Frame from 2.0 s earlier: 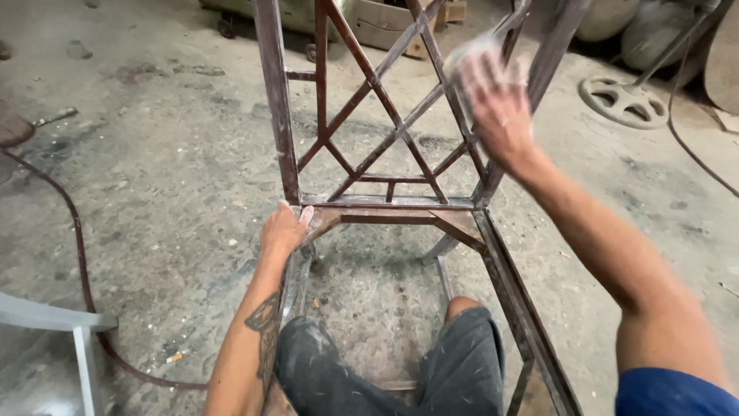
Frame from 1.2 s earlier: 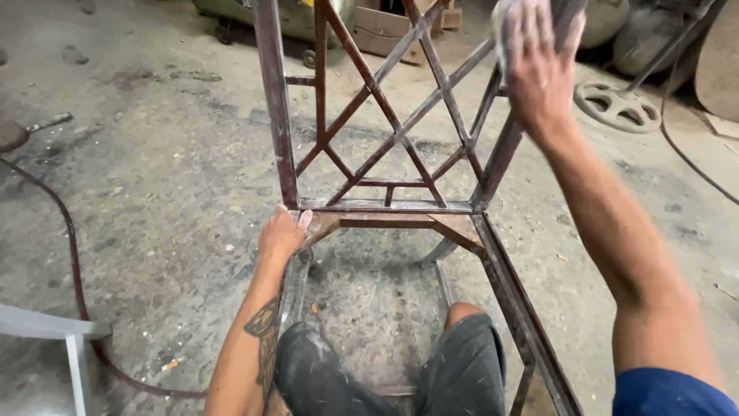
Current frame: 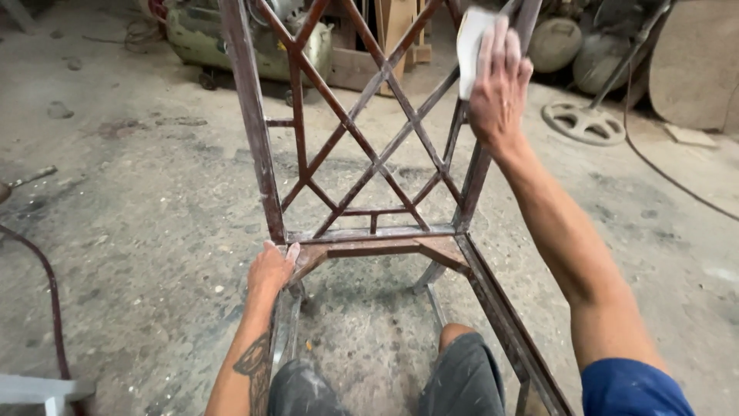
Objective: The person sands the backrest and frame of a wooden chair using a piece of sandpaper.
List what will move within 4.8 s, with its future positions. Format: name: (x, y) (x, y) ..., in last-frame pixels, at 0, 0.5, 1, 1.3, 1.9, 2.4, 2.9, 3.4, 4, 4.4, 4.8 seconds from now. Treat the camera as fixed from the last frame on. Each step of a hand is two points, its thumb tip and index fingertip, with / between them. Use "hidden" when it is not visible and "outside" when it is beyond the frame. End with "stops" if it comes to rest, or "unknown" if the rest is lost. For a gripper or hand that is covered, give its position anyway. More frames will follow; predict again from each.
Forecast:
piece of pale gray sandpaper: (482, 51) (495, 33) (494, 35) (483, 59) (458, 94) (470, 72) (481, 77) (476, 90) (458, 94) (450, 97) (449, 95)
right hand: (494, 72)/(496, 24) (508, 60)/(509, 9) (511, 64)/(506, 8) (489, 83)/(493, 31) (468, 105)/(468, 62) (486, 102)/(473, 52) (492, 96)/(464, 52) (483, 114)/(455, 72) (451, 109)/(431, 74) (452, 123)/(417, 88) (451, 114)/(419, 86)

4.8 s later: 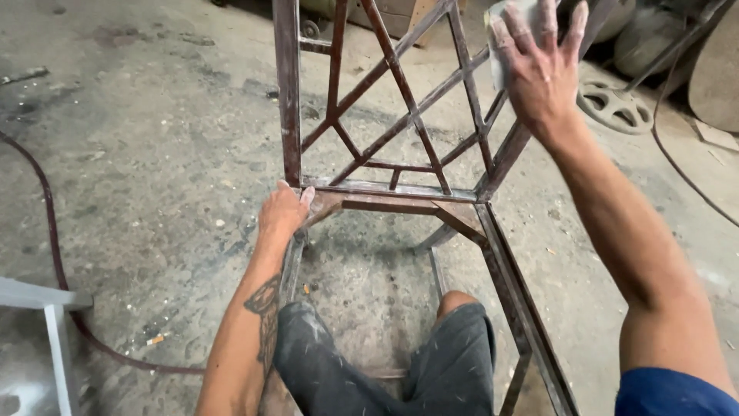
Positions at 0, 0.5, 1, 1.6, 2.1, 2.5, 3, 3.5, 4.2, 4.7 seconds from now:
piece of pale gray sandpaper: (516, 42) (472, 98) (472, 136) (469, 199) (465, 15) outside outside outside outside outside
left hand: (311, 190)/(279, 187) (313, 202)/(283, 189) (310, 206)/(282, 187) (465, 212)/(470, 169) (470, 25)/outside (463, 32)/outside outside outside outside outside
right hand: (512, 66)/(485, 24) (470, 116)/(460, 66) (477, 153)/(462, 111) (481, 181)/(470, 174) (536, 112)/(554, 111) stops

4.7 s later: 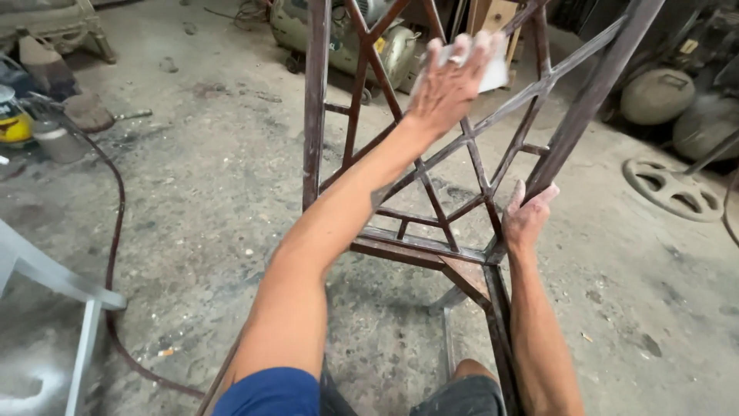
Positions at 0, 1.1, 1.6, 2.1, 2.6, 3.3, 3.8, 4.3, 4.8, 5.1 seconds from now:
piece of pale gray sandpaper: (476, 67) (466, 77) (477, 127) (541, 40) (532, 45) (535, 48) (527, 54) (529, 52) (516, 61) (504, 72)
left hand: (459, 73)/(497, 42) (455, 88)/(475, 55) (478, 135)/(465, 129) (414, 50)/outside (378, 39)/(384, 27) (376, 43)/(387, 27) stops
right hand: (523, 182)/(541, 182) (519, 180)/(534, 183) (460, 122)/(467, 129) (523, 7)/(563, 36) (515, 11)/(533, 32) (514, 14)/(530, 29) (508, 20)/(522, 34) (513, 21)/(524, 35) (500, 29)/(515, 45) (484, 56)/(502, 66)

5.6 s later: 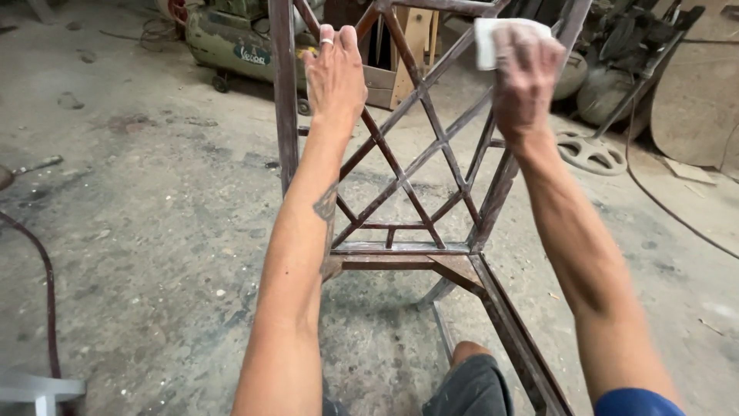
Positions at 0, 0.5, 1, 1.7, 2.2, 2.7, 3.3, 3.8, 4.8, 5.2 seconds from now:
piece of pale gray sandpaper: (508, 44) (486, 47) (485, 51) (492, 38) (516, 25) (500, 41) (512, 7) (514, 5) outside outside
right hand: (500, 50)/(500, 25) (482, 72)/(464, 39) (478, 70)/(461, 40) (491, 66)/(467, 37) (519, 46)/(502, 10) (488, 69)/(476, 34) (510, 36)/outside (512, 33)/outside outside outside

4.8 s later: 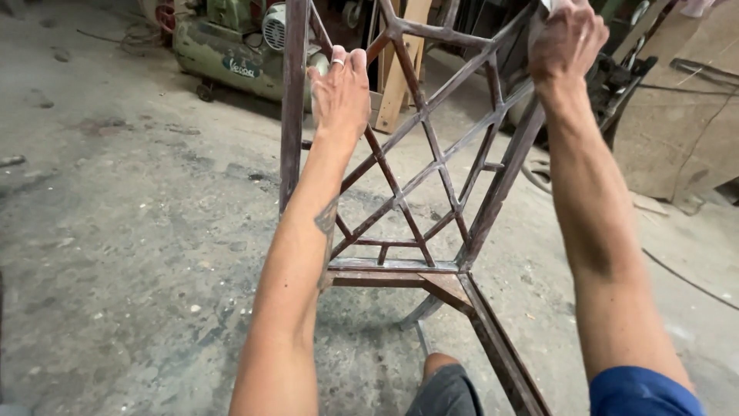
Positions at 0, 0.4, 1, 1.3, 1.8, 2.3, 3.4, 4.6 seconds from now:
piece of pale gray sandpaper: (550, 14) (548, 29) (552, 74) (499, 61) (489, 66) (489, 68) (509, 67) (506, 41)
right hand: (559, 11)/(553, 24) (539, 3)/outside (561, 54)/(560, 59) (510, 72)/(504, 41) (495, 88)/(492, 49) (495, 86)/(492, 56) (514, 84)/(517, 43) (513, 72)/(522, 17)

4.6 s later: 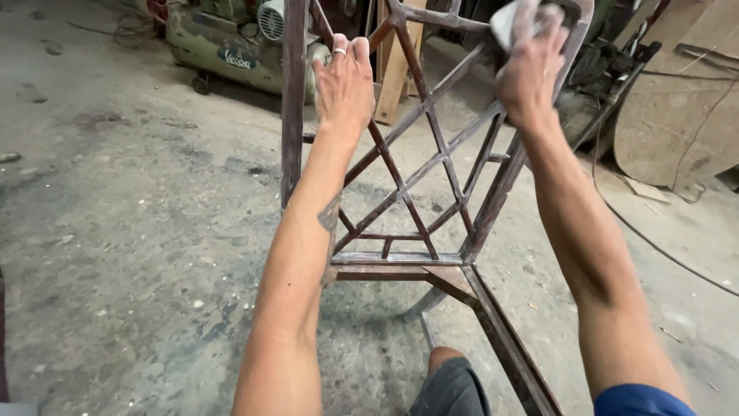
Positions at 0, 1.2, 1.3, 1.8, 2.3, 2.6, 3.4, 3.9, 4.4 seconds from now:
piece of pale gray sandpaper: (514, 23) (513, 141) (512, 169) (577, 130) (362, 183) (425, 113) (493, 49) (486, 54) (487, 49)
left hand: (352, 74)/(364, 52) (347, 70)/(357, 42) (349, 61)/(354, 43) (333, 133)/(319, 104) (364, 163)/(387, 165) (451, 108)/(442, 102) (512, 56)/(480, 65) (504, 55)/(484, 77) (497, 47)/(482, 71)
right hand: (521, 57)/outside (518, 180)/(514, 126) (513, 189)/(514, 152) (556, 154)/(581, 118) (412, 209)/(412, 181) (523, 176)/(557, 164) (503, 191)/(513, 193) stops

